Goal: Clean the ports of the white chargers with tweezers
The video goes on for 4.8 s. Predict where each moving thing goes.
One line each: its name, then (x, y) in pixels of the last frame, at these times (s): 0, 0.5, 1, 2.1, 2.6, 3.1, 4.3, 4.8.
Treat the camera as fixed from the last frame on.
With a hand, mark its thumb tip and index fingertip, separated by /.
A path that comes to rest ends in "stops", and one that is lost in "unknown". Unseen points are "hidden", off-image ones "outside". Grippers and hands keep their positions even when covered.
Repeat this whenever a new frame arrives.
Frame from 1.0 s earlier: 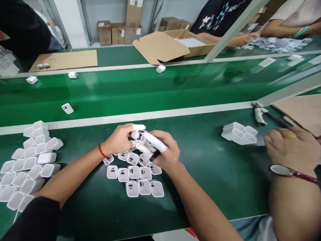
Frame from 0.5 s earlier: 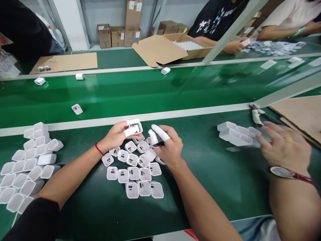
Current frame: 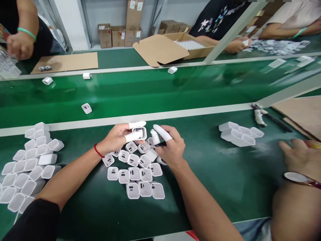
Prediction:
black tweezers: (160, 144) (160, 144) (160, 144) (159, 147) (156, 150) (155, 151) (170, 151) (178, 128)
white charger: (139, 133) (141, 138) (136, 128) (136, 126) (140, 131) (140, 132) (156, 121) (159, 119)
left hand: (145, 136)/(147, 127) (148, 140)/(151, 133) (141, 128)/(147, 123) (133, 130)/(137, 127) (136, 134)/(142, 129) (134, 134)/(141, 129) (133, 121)/(134, 114) (123, 110)/(134, 116)
right hand: (155, 134)/(154, 126) (156, 134)/(155, 126) (157, 133)/(155, 125) (151, 144)/(151, 136) (150, 146)/(148, 137) (149, 148)/(145, 138) (163, 146)/(161, 136) (175, 121)/(170, 119)

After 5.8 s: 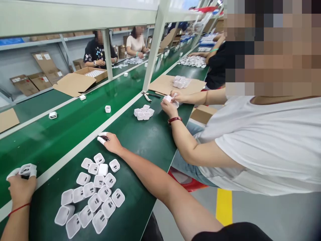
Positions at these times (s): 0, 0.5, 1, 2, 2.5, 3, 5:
black tweezers: (104, 138) (104, 139) (104, 142) (102, 145) (101, 147) (106, 136) (96, 162)
white charger: (27, 171) (39, 162) (77, 132) stops
white charger shell: (87, 163) (87, 163) (87, 163) (87, 163) (86, 164) (86, 164) (81, 158)
charger plug insert with circuit board: outside outside outside (26, 161) (79, 159) (73, 154) (33, 191)
left hand: (38, 173)/(25, 174) (46, 168)/(41, 171) (47, 167)/(34, 163) (38, 156)/(32, 155) (88, 156)/(89, 137) (86, 170)/(90, 160) (84, 165)/(82, 152)
right hand: (98, 139)/(97, 136) (98, 140)/(98, 136) (98, 143)/(98, 138) (100, 139)/(97, 141) (90, 152)/(89, 146) (94, 141)/(93, 136) (92, 163)/(84, 152)

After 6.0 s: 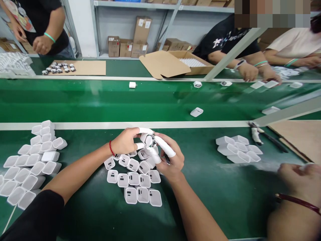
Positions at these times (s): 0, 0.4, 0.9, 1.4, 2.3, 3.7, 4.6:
black tweezers: (166, 157) (163, 155) (163, 155) (166, 154) (183, 143) (157, 155) (174, 138)
white charger shell: (146, 139) (146, 139) (145, 138) (147, 137) (139, 128) (144, 133) (138, 122)
charger plug insert with circuit board: (151, 142) (151, 142) (150, 140) (149, 139) (140, 128) hidden hidden
left hand: (143, 145)/(155, 134) (143, 145)/(155, 134) (144, 145)/(154, 134) (147, 147)/(153, 133) (145, 131)/(144, 122) (145, 135)/(148, 131) (138, 118)/(138, 115)
right hand: (152, 148)/(157, 138) (150, 148)/(156, 136) (150, 146)/(152, 139) (153, 145)/(158, 135) (197, 135)/(168, 135) (152, 151)/(149, 141) (172, 134)/(170, 131)

